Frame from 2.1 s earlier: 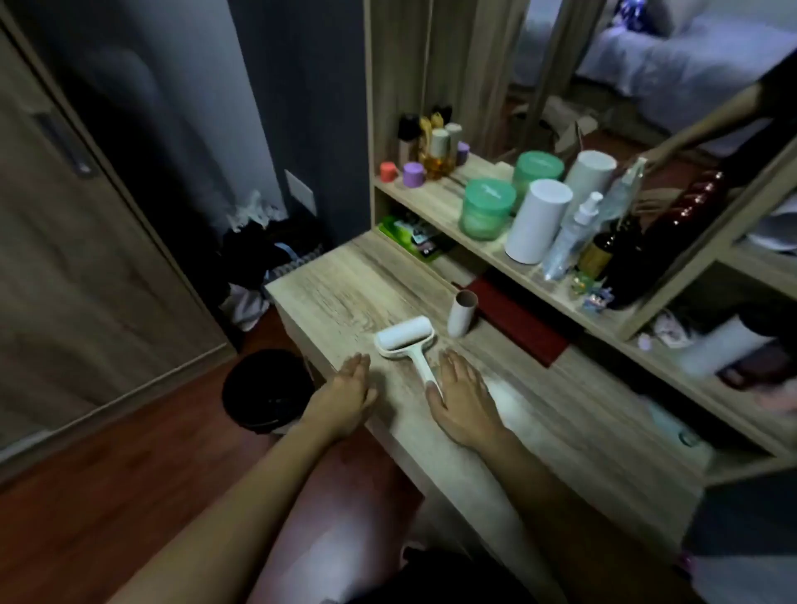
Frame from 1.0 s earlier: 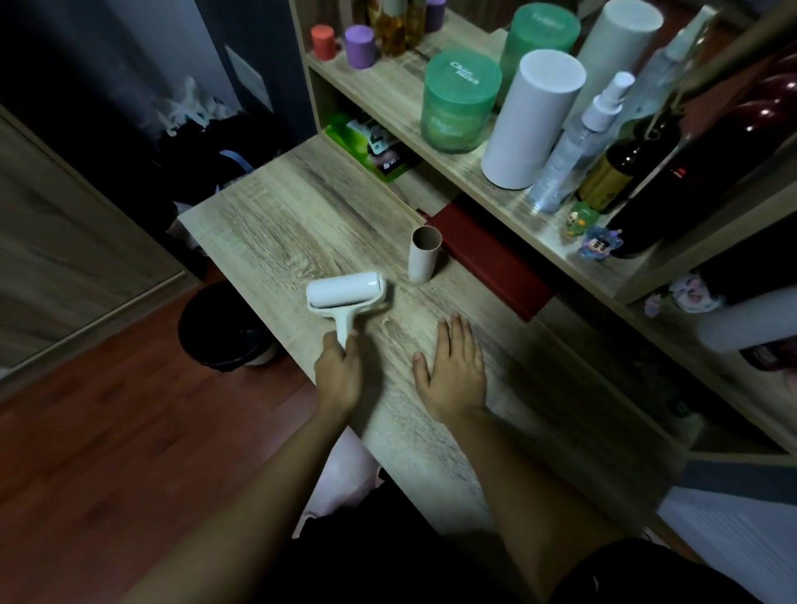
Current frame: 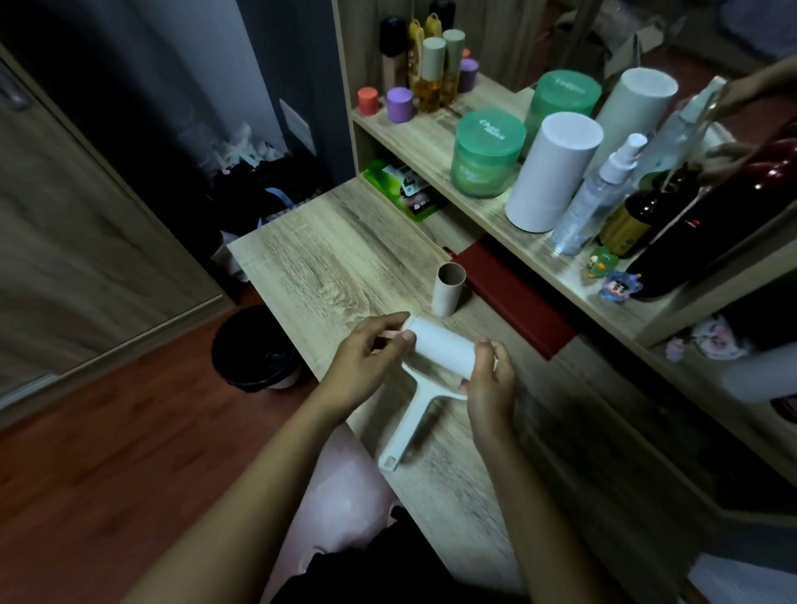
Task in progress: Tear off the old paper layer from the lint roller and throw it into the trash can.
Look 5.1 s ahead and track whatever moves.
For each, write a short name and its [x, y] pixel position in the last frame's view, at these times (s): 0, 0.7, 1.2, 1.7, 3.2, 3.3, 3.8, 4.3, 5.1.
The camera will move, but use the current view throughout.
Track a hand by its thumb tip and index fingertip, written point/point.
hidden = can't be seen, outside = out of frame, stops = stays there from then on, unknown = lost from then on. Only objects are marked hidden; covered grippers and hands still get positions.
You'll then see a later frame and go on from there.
white lint roller handle: [425, 392] [437, 409] [426, 404] [416, 408] [450, 409] [453, 411] [456, 419] stops
white paper roll: [441, 345] [443, 357] [431, 352] [430, 354] [416, 350] [418, 355] [387, 347] [395, 350] [377, 347]
round white end cap: hidden hidden hidden hidden [462, 346] [460, 346] [420, 333] [426, 338] [435, 344]
left hand: [411, 335]/[410, 316] [415, 361]/[403, 344] [404, 350]/[412, 316] [404, 331]/[407, 306] [384, 344]/[381, 331] [387, 350]/[391, 341] [359, 348]/[365, 346] [368, 347]/[369, 340] [348, 344]/[336, 336]
right hand: [481, 341]/[471, 339] [480, 346]/[463, 345] [474, 343]/[454, 337] [468, 349]/[449, 344] [472, 339]/[453, 322] [471, 341]/[456, 324] [468, 360]/[458, 354] [473, 350]/[464, 347] [431, 334]/[435, 330]

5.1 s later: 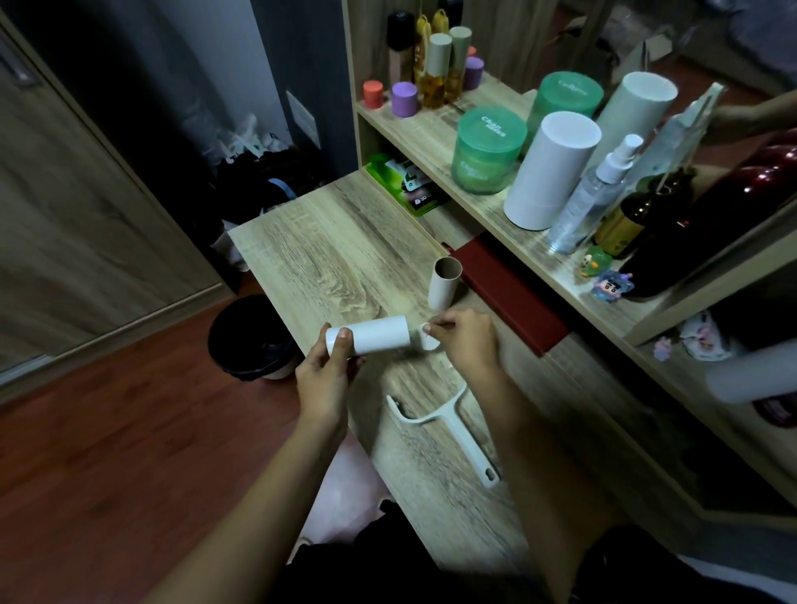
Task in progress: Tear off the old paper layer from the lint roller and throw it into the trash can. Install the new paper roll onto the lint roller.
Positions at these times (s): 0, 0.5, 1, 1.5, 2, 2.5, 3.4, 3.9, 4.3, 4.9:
white paper roll: [371, 336] [367, 339] [412, 348] [445, 320] [443, 307] [327, 274] [275, 339] [270, 353] stops
round white end cap: [330, 340] [324, 343] [355, 338] [380, 335] [378, 356] hidden hidden hidden hidden [391, 362]
left hand: [342, 332]/[331, 323] [340, 335]/[331, 327] [375, 339]/[386, 336] [396, 341]/[379, 321] [392, 377]/[377, 329] [206, 266]/[200, 259] [211, 323]/[198, 323] [217, 335]/[212, 340] unknown
right hand: [426, 327]/[429, 323] [437, 308]/[439, 311] [428, 334]/[434, 332] [440, 338]/[463, 331] [430, 328]/[445, 300] [278, 282]/[284, 278] [242, 331]/[256, 333] [237, 342]/[263, 328] [213, 312]/[239, 301] [147, 222]/[173, 205]

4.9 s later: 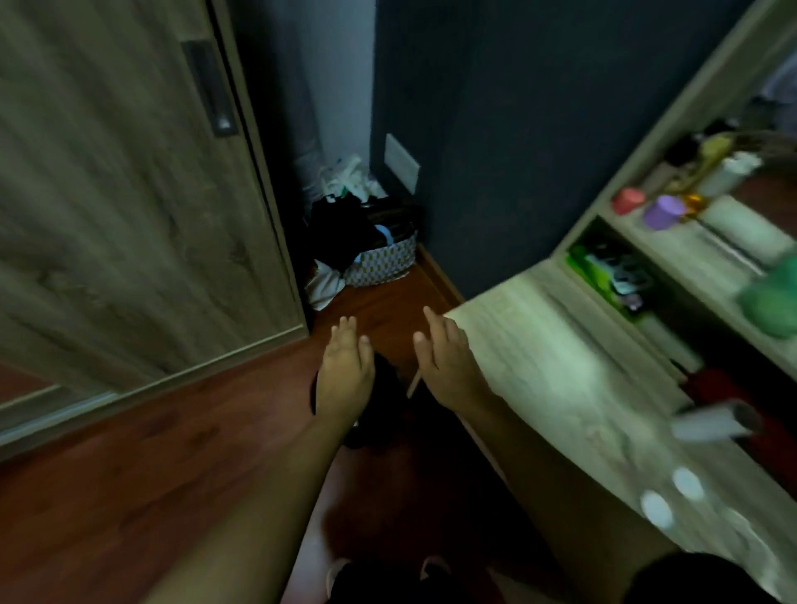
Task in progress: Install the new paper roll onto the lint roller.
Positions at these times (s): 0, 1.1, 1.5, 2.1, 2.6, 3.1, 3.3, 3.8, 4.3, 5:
white paper roll: [715, 422] [715, 422] [712, 419] [737, 426] [768, 453] outside outside outside outside [789, 486]
round white end cap: [687, 483] [687, 483] [687, 483] [687, 483] [687, 483] [687, 483] [687, 483] [688, 482] [716, 458] outside
round white end cap: [656, 508] [656, 508] [646, 502] [663, 493] [780, 469] [779, 470] [794, 470] outside [759, 453] [683, 462]
left hand: [371, 340]/[358, 317] [733, 559]/[689, 509] [689, 563]/[661, 554] [710, 518]/[688, 479] outside outside outside outside outside [744, 489]/[737, 467]
right hand: [425, 334]/[434, 309] [761, 462]/[762, 407] [719, 437]/[713, 388] [783, 427]/[771, 412] outside/[777, 438] outside outside/[782, 421] [688, 489]/[667, 462] [716, 462]/[694, 450] outside

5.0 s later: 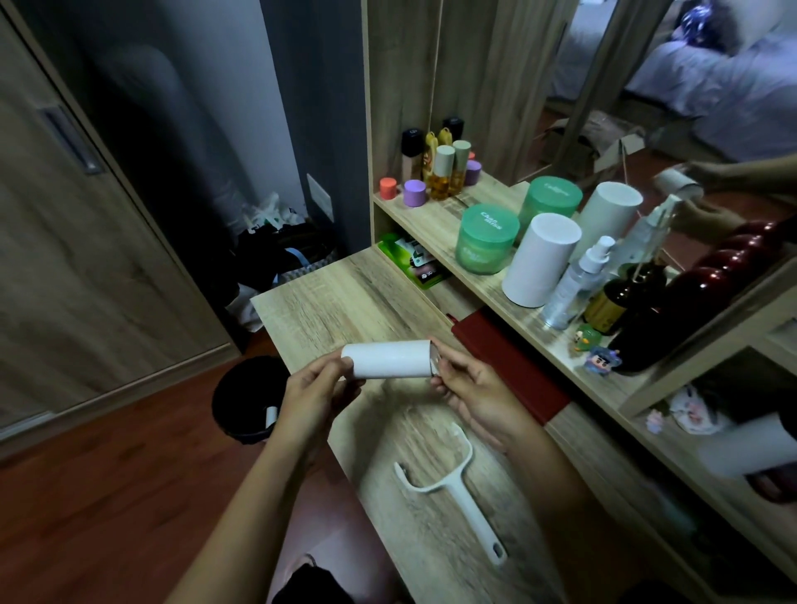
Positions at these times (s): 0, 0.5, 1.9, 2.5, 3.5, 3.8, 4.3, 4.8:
white lint roller handle: [453, 481] [453, 481] [453, 481] [453, 481] [457, 412] [448, 414] [444, 407] [436, 397]
white paper roll: [389, 360] [392, 369] [408, 367] [402, 368] [390, 391] [394, 395] [393, 396] [388, 378]
round white end cap: [435, 359] [437, 366] [456, 368] [439, 363] [411, 414] [408, 438] [399, 441] [395, 429]
round white end cap: [345, 361] [348, 371] [363, 365] [360, 374] hidden hidden hidden hidden
left hand: [346, 362]/[356, 351] [350, 369]/[358, 359] [370, 367]/[373, 351] [376, 364]/[364, 369] [369, 372]/[370, 368] [380, 377]/[380, 365] [390, 383]/[390, 358] [410, 391]/[392, 341]
right hand: [430, 362]/[422, 341] [434, 367]/[430, 345] [452, 359]/[445, 345] [457, 355]/[449, 343] [459, 368]/[448, 386] [441, 366]/[436, 384] [438, 362]/[437, 381] [436, 349]/[433, 370]

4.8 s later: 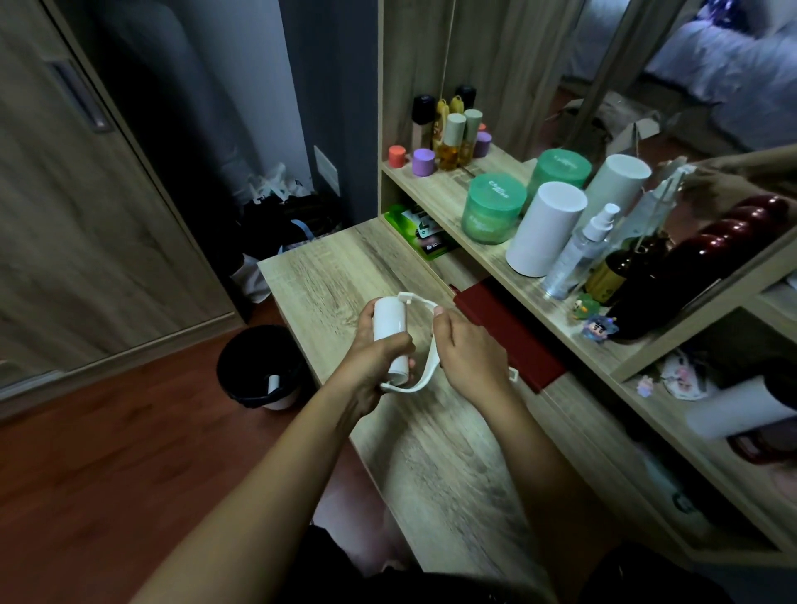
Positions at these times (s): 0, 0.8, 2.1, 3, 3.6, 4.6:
white lint roller handle: [437, 350] [437, 355] [417, 359] [407, 355] [418, 362] [410, 366]
white paper roll: [391, 334] [388, 342] [383, 332] [394, 312] [398, 316] [390, 317]
left hand: [412, 347]/[397, 299] [408, 354]/[393, 305] [398, 364]/[392, 300] [389, 338]/[394, 278] [401, 339]/[399, 276] [391, 338]/[386, 280]
right hand: [439, 307]/[435, 330] [437, 312]/[428, 338] [427, 315]/[419, 331] [418, 360]/[403, 357] [429, 364]/[410, 359] [420, 373]/[440, 313]

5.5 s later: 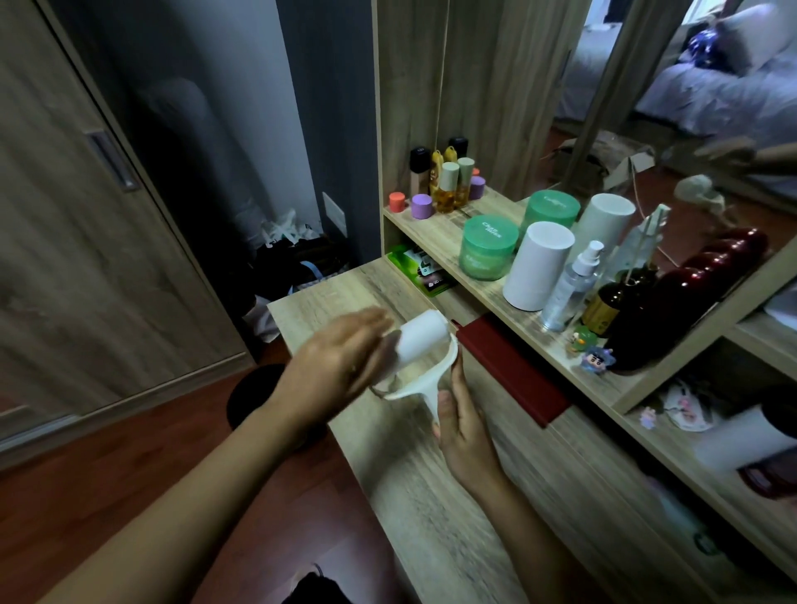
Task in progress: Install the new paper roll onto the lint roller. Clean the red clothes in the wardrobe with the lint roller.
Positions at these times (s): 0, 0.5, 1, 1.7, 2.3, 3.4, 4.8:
white lint roller handle: [428, 385] [336, 353] [101, 251] [124, 150] [137, 139] outside outside
white paper roll: [412, 342] [309, 317] [74, 220] [109, 126] [126, 119] outside outside
wooden sliding wardrobe door: [93, 249] [93, 249] [93, 249] [93, 249] outside outside outside
left hand: [385, 337]/[389, 318] [229, 304]/[249, 289] outside [92, 187]/[93, 186] [103, 178]/[97, 184] outside outside
right hand: [435, 389]/[452, 345] [333, 351]/[352, 311] [91, 271]/[106, 270] [117, 159]/[122, 161] [128, 149]/[135, 153] outside outside

